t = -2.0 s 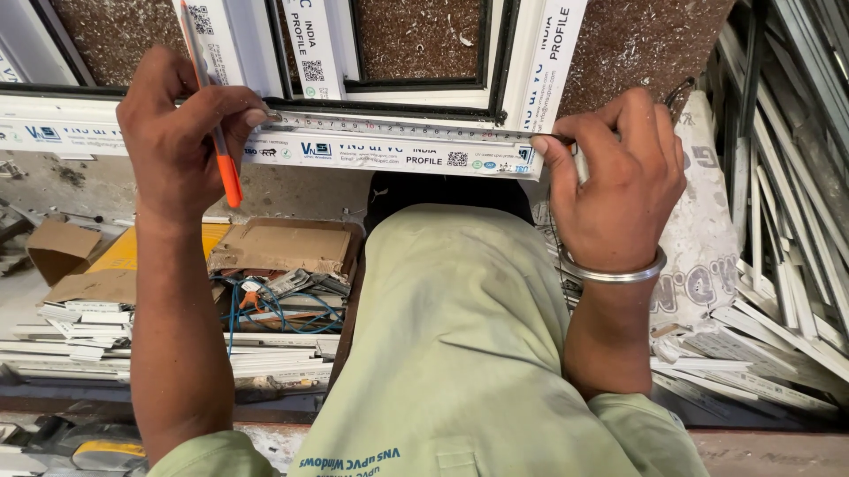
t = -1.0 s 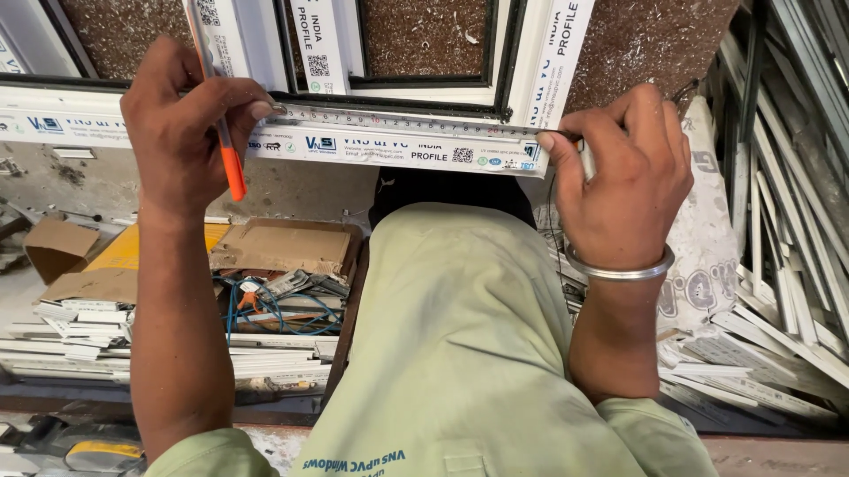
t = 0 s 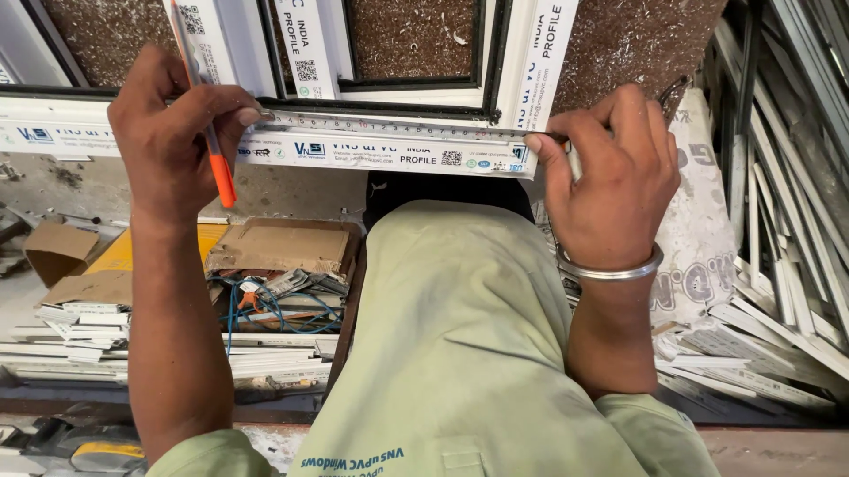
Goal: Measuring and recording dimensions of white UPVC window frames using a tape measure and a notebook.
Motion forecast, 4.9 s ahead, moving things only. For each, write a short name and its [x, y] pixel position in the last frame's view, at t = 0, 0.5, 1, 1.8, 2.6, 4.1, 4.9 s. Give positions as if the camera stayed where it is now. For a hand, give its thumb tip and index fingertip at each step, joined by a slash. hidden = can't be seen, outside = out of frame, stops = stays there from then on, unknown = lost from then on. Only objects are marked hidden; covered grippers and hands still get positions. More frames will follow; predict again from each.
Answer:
tape measure: [407, 129] [410, 132] [412, 132] [416, 132] [412, 133] outside outside
pen with orange cap: [200, 103] [202, 108] [203, 109] [207, 108] [206, 109] outside outside
left hand: [260, 113]/[242, 105] [262, 115]/[242, 108] [267, 115]/[245, 107] [270, 116]/[248, 109] [271, 116]/[248, 111] outside outside
right hand: [536, 145]/[554, 144] [537, 145]/[555, 145] [536, 144]/[556, 143] [534, 140]/[558, 142] [534, 145]/[553, 144] outside outside

